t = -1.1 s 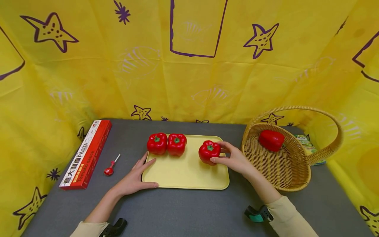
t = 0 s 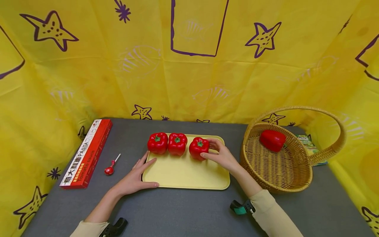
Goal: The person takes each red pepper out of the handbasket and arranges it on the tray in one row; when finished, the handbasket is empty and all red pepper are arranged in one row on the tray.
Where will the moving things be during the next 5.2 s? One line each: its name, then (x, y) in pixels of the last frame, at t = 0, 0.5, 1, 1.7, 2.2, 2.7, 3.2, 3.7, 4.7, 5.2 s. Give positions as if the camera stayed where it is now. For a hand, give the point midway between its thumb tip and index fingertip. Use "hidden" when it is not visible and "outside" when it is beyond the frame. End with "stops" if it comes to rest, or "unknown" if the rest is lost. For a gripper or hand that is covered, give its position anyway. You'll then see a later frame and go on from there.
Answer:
right hand: (201, 147) (199, 145) (198, 145) (199, 146) (204, 145) (213, 145) (230, 144) (247, 142) (264, 131) (271, 128)

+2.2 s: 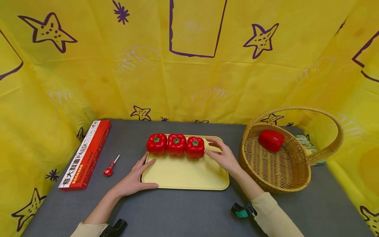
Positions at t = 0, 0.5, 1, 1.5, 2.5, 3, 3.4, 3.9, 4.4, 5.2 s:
right hand: (203, 145) (212, 146) (229, 144) (246, 143) (263, 132) (269, 128) (274, 131) (275, 137) stops

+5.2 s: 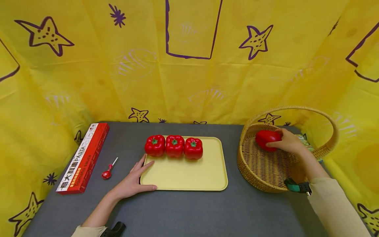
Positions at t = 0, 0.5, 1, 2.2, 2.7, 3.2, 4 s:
red bell pepper: (268, 140) (266, 141) (264, 143) (253, 151) (238, 154) (227, 154) (218, 153)
right hand: (272, 137) (269, 137) (268, 138) (257, 147) (241, 151) (227, 152) (216, 151)

